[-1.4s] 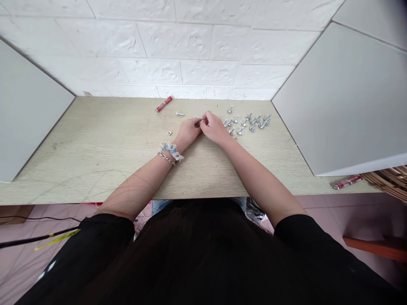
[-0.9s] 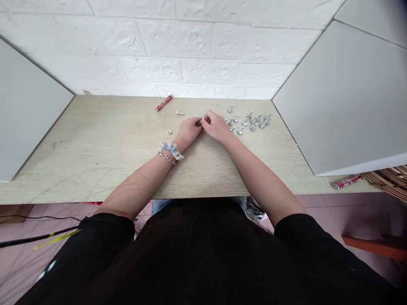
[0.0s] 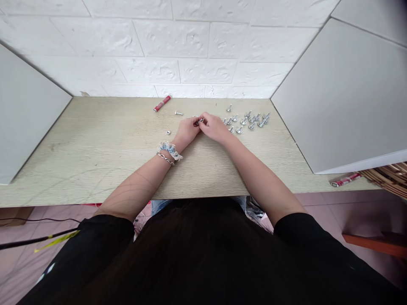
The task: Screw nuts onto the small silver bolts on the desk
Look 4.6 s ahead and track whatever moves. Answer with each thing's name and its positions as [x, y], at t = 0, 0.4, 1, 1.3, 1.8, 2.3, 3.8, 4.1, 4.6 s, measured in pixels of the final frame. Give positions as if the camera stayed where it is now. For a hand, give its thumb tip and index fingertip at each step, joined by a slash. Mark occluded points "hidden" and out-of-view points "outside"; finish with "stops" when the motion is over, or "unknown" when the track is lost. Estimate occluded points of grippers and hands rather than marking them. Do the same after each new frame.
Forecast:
right hand: [201, 123]/[198, 123] [201, 123]/[199, 124] [201, 124]/[198, 124] [199, 123]/[199, 125] [201, 123]/[199, 124] [202, 123]/[200, 124] [202, 123]/[203, 126] [203, 123]/[202, 130] [211, 124]/[213, 129]

